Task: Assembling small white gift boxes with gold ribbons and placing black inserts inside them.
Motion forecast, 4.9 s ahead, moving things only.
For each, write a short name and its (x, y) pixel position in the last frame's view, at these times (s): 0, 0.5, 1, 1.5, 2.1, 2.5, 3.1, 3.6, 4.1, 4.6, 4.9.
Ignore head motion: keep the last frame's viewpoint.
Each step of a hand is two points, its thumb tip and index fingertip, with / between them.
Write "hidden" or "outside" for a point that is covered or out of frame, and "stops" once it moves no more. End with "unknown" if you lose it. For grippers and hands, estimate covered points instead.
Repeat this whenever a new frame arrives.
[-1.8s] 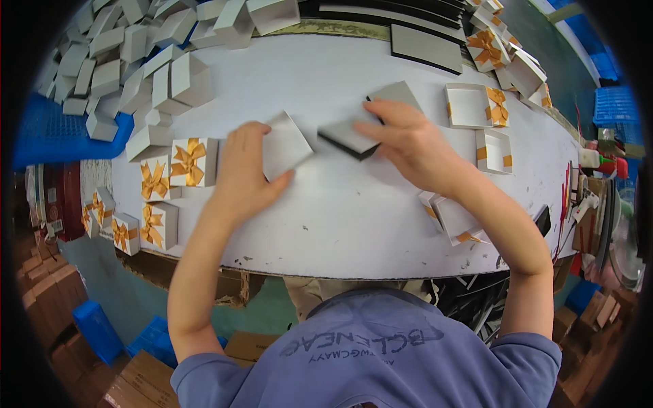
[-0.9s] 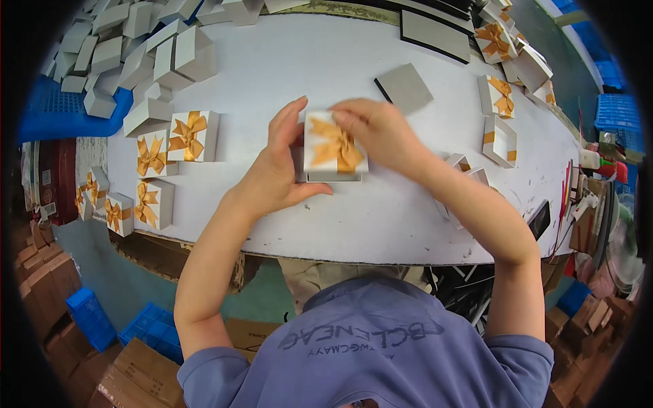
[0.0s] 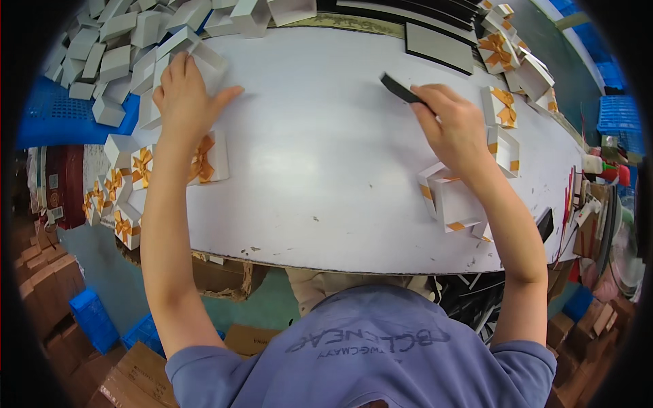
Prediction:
white box base: (206, 67) (310, 176) (349, 188) hidden hidden hidden hidden hidden hidden hidden hidden
grey and black foam insert: (402, 89) (310, 176) (349, 187) hidden hidden hidden hidden hidden hidden hidden hidden
white lid with gold bow: (433, 187) (433, 187) (355, 145) (318, 151) (197, 192) (197, 192) (197, 192) (197, 192) hidden hidden hidden
white box base: (120, 150) (120, 150) (120, 150) (120, 150) (121, 132) (319, 184) (333, 199) hidden hidden hidden hidden
grey and black foam insert: hidden hidden hidden hidden (386, 81) (338, 170) (334, 199) hidden hidden hidden hidden
white lid with gold bow: (458, 203) (458, 203) (458, 203) (458, 203) (458, 203) (458, 203) (363, 162) (335, 185) (181, 165) (169, 175) (169, 175)
white box base: hidden (176, 75) (176, 75) (176, 75) (176, 75) (176, 75) (176, 75) (176, 75) (176, 75) (175, 68) (300, 139)
grey and black foam insert: hidden hidden hidden hidden (420, 64) (420, 64) (420, 64) (420, 64) (420, 64) (413, 62) (390, 56)
left hand: (224, 89)/(196, 59) (316, 219)/(325, 179) (344, 210)/(319, 136) (316, 181)/(314, 122) (126, 133)/(132, 144) (333, 204)/(322, 176) (335, 225)/(314, 159) (333, 206)/(339, 148) (194, 186)/(159, 157) (191, 90)/(182, 70) (288, 161)/(286, 148)
right hand: (412, 115)/(414, 103) (397, 239)/(395, 208) (361, 119)/(353, 113) (370, 128)/(364, 100) (409, 101)/(392, 76) (363, 195)/(341, 185) (391, 145)/(381, 123) (349, 173)/(343, 139) (317, 304)/(287, 261) (408, 73)/(418, 54) (403, 74)/(405, 69)

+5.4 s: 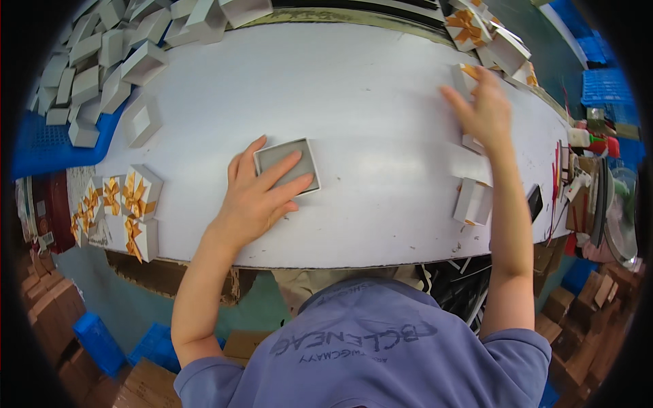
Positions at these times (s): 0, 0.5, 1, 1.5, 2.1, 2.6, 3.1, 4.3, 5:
white lid with gold bow: (468, 82) (327, 169) (191, 178) (143, 205) stops
white box base: (143, 120) (143, 120) (143, 120) (147, 117) (241, 180) (295, 182) (312, 206) hidden hidden
grey and black foam insert: hidden hidden hidden (299, 68) (286, 130) (296, 179) (313, 207) hidden hidden
white lid with gold bow: (473, 141) (473, 141) (473, 141) (473, 141) (473, 141) (473, 141) (314, 172) (172, 182) (172, 182)
white box base: hidden hidden hidden hidden (141, 63) (141, 63) (141, 63) (316, 142) (321, 148)
grey and black foam insert: hidden hidden hidden (344, 70) (340, 87) (336, 87) (336, 87) (325, 133) (320, 157)
white lid with gold bow: hidden hidden hidden (449, 20) (449, 20) (449, 20) (449, 20) (449, 20) (322, 122)
left hand: (288, 204)/(309, 176) (319, 194)/(326, 131) (203, 206)/(171, 170) (159, 139)/(151, 129) (250, 208)/(239, 192) (306, 218)/(309, 177) (315, 222)/(271, 146) (319, 165)/(294, 101) (315, 179)/(282, 100)
right hand: (448, 90)/(475, 70) (341, 197)/(313, 171) unknown

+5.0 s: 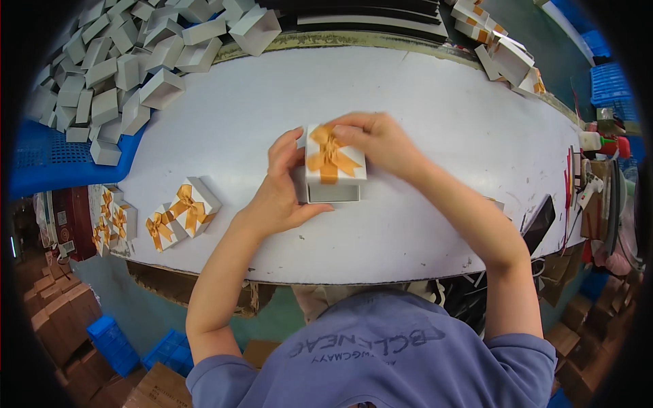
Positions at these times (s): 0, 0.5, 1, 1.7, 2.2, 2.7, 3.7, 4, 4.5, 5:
white lid with gold bow: (336, 154) (337, 188) (132, 230) hidden hidden hidden hidden hidden hidden hidden
white box base: (256, 31) (256, 31) (256, 31) (256, 31) (255, 41) (345, 191) (323, 195) (302, 213) hidden hidden
grey and black foam insert: hidden hidden hidden outside (396, 104) (383, 134) (323, 195) (303, 213) hidden hidden
white lid with gold bow: hidden hidden hidden hidden hidden hidden (418, 103) (330, 169) (312, 213) (159, 232)
grey and black foam insert: hidden hidden hidden hidden (358, 92) (358, 92) (358, 92) (358, 92) (358, 92) (331, 139)
white lid with gold bow: hidden hidden hidden hidden hidden hidden (429, 130) (423, 144) stops
white lid with gold bow: hidden hidden hidden hidden hidden hidden (437, 64) (406, 65) stops
left hand: (331, 207)/(297, 136) (338, 213)/(332, 154) (197, 193)/(149, 149) unknown
right hand: (336, 133)/(331, 129) (339, 163)/(340, 154) unknown

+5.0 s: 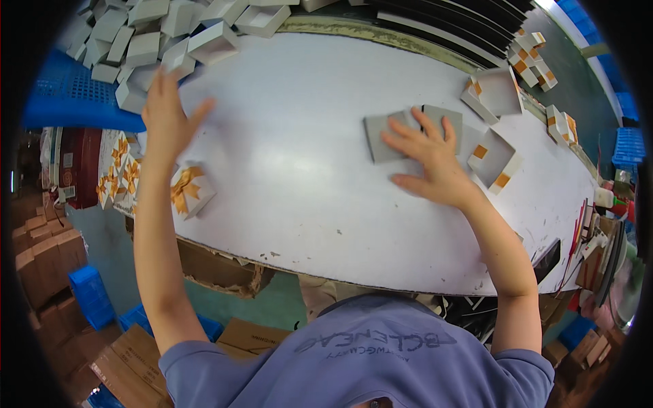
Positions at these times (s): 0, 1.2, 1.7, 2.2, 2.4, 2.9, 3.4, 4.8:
white box base: (179, 58) (362, 192) (339, 211) hidden hidden hidden hidden hidden
grey and black foam insert: (388, 137) (367, 193) hidden hidden hidden hidden hidden hidden
white lid with gold bow: (494, 160) (489, 149) (345, 194) (294, 195) (253, 197) stops
white box base: (213, 43) (213, 43) (213, 43) (213, 43) (235, 41) (401, 191) (412, 199) hidden
grey and black foam insert: (442, 129) (441, 130) (441, 130) (446, 130) (424, 144) (381, 177) (379, 195) hidden
white lid with gold bow: (480, 100) (480, 100) (480, 100) (480, 100) (480, 100) (480, 100) (391, 158) (374, 176)
left hand: (211, 102)/(179, 68) (337, 216)/(383, 192) (345, 230)/(316, 153) (287, 190)/(275, 118) (244, 72)/(219, 37) (371, 223)/(391, 158) (369, 209)/(365, 138) (362, 206)/(366, 133)
right hand: (399, 172)/(390, 130) (477, 164)/(490, 150) (351, 171)/(346, 156) (428, 164)/(441, 126) (425, 170)/(423, 146) (402, 205)/(395, 192) (392, 134)/(384, 132) (372, 211)/(371, 145)

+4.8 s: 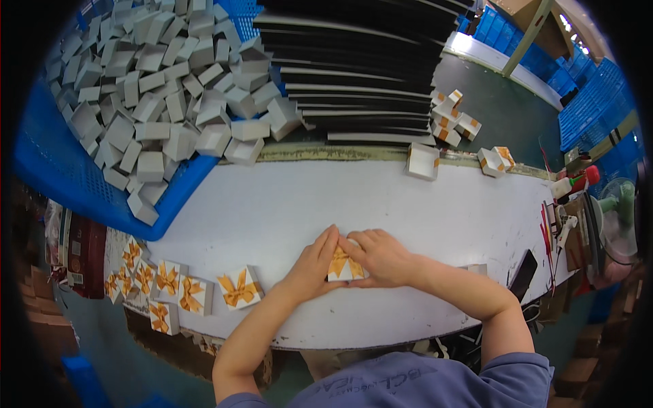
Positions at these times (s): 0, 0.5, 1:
white lid with gold bow: (240, 288) (181, 312) hidden
white lid with gold bow: (347, 260) (238, 276) hidden
left hand: (345, 288)/(335, 231) (251, 296)/(216, 257) (256, 150)/(240, 117)
right hand: (354, 289)/(341, 239) outside unknown

